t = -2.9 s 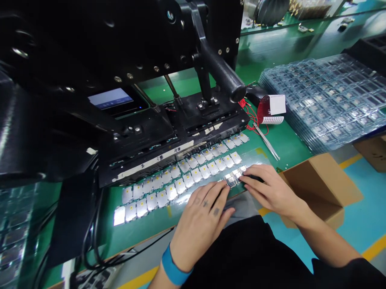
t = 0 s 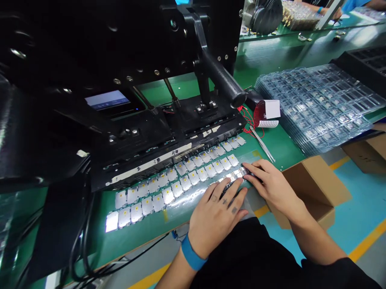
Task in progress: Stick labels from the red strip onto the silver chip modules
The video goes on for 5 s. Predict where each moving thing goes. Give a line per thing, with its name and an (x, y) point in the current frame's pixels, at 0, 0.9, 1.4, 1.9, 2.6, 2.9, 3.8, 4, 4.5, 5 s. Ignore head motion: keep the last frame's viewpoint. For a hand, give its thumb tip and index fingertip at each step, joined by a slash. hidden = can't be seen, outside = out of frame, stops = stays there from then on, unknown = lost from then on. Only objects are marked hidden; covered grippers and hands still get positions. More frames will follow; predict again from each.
silver chip module: (243, 169) (228, 176) stops
silver chip module: hidden hidden hidden hidden (251, 168) (249, 168) (233, 174) (232, 173) (240, 171) (233, 173)
left hand: (247, 210)/(246, 189) (246, 209)/(245, 190) (245, 206)/(245, 189) (245, 205)/(247, 188) (238, 206)/(242, 191) (237, 206)/(239, 190) (216, 213)/(220, 197) (216, 212)/(219, 197) (211, 212)/(218, 199) (205, 218)/(214, 214)
right hand: (246, 175)/(240, 166) (304, 95)/(295, 91) unknown

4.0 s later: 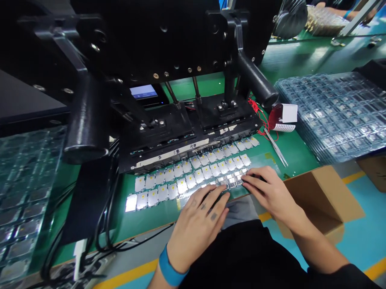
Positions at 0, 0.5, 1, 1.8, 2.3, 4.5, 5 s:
metal tweezers: (276, 149) (276, 149) (276, 143) (280, 160) (229, 189) (340, 94) (285, 176)
red label strip with white ends: (280, 117) (280, 117) (280, 117) (280, 117) (280, 117) (290, 113) (253, 231)
silver chip module: (244, 173) (252, 171) (245, 172) stops
left hand: (226, 207)/(230, 194) (222, 207)/(229, 196) (215, 212)/(224, 209) (182, 239)/(189, 231) (180, 219)/(184, 209) (213, 211)/(226, 208) (255, 189)/(251, 172)
right hand: (246, 184)/(242, 178) (261, 177)/(253, 171) (278, 149)/(276, 145) (278, 162)/(278, 162) (213, 198)/(226, 191) (306, 116)/(318, 113) (254, 186)/(275, 185)

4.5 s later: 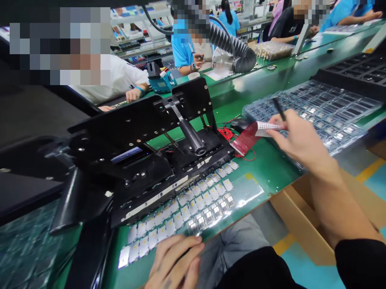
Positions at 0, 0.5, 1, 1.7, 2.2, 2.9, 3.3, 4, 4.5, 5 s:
metal tweezers: (281, 113) (251, 198) (244, 202) (216, 203) (212, 211) (208, 213) (209, 213) (211, 197) (207, 192) (207, 193)
red label strip with white ends: (249, 137) (230, 263) (218, 274) outside outside outside outside outside outside outside
left hand: (198, 250)/(209, 245) (228, 219)/(222, 202) (208, 227)/(206, 221) (187, 239)/(189, 237) (179, 249)/(179, 248) (180, 251)/(178, 249) (179, 251)/(178, 250) (187, 252)/(187, 248) (196, 251)/(198, 246) (196, 250)/(198, 245)
right hand: (267, 134)/(275, 130) (229, 215)/(246, 210) (216, 223)/(234, 221) (218, 218)/(215, 220) (197, 225)/(211, 215) (195, 226)/(207, 217) (194, 227)/(207, 219) (194, 209)/(203, 203) (192, 209)/(199, 205) (192, 211)/(198, 208)

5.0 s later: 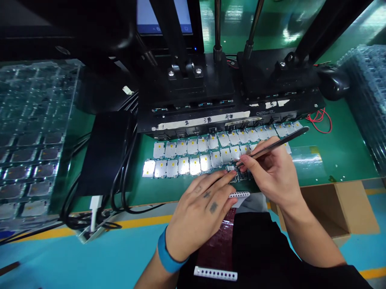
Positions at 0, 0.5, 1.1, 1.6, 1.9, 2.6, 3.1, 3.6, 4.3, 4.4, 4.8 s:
metal tweezers: (273, 147) (278, 156) (276, 156) (320, 182) (327, 201) (275, 197) (277, 194) (270, 195) stops
red label strip with white ends: (221, 241) (221, 240) (222, 239) (227, 233) (230, 243) (229, 248) (233, 251) (225, 251) (233, 252) (235, 252) (236, 254)
left hand: (234, 197)/(234, 193) (235, 197)/(234, 192) (236, 196)/(235, 192) (233, 201)/(234, 194) (228, 197)/(229, 192) (230, 201)/(228, 191) (228, 197)/(227, 198) (227, 197)/(228, 195) (230, 198)/(230, 199) stops
right hand: (241, 158)/(250, 158) (240, 164)/(247, 164) (240, 164)/(248, 163) (262, 187)/(279, 178) (280, 208)/(295, 200) (233, 194)/(230, 191) (232, 195)/(233, 198) (229, 198)/(230, 197) (233, 194)/(234, 201) (233, 195)/(235, 201) (231, 199)/(232, 199)

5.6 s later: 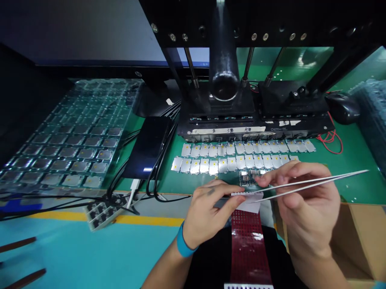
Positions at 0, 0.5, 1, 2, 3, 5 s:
metal tweezers: (311, 183) (288, 188) (288, 189) (299, 162) (300, 170) hidden
red label strip with white ends: (248, 241) (245, 243) (243, 244) (241, 234) (241, 235) hidden
left hand: (244, 196)/(245, 194) (244, 197)/(244, 195) (244, 197)/(243, 196) (255, 203)/(249, 202) (254, 202)/(249, 200) unknown
right hand: (284, 199)/(292, 179) (265, 188)/(282, 190) (265, 188)/(281, 191) (273, 160)/(290, 163) (269, 169)/(283, 170) unknown

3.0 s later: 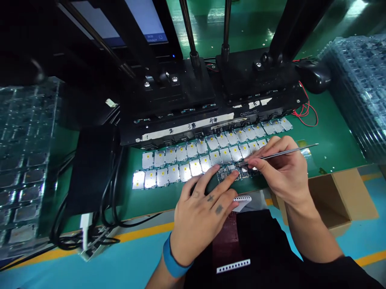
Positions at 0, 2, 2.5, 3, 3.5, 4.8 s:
metal tweezers: (279, 154) hidden hidden (236, 184) (332, 246) (280, 163)
red label strip with white ends: (228, 238) hidden hidden (215, 229) (212, 251) (235, 231)

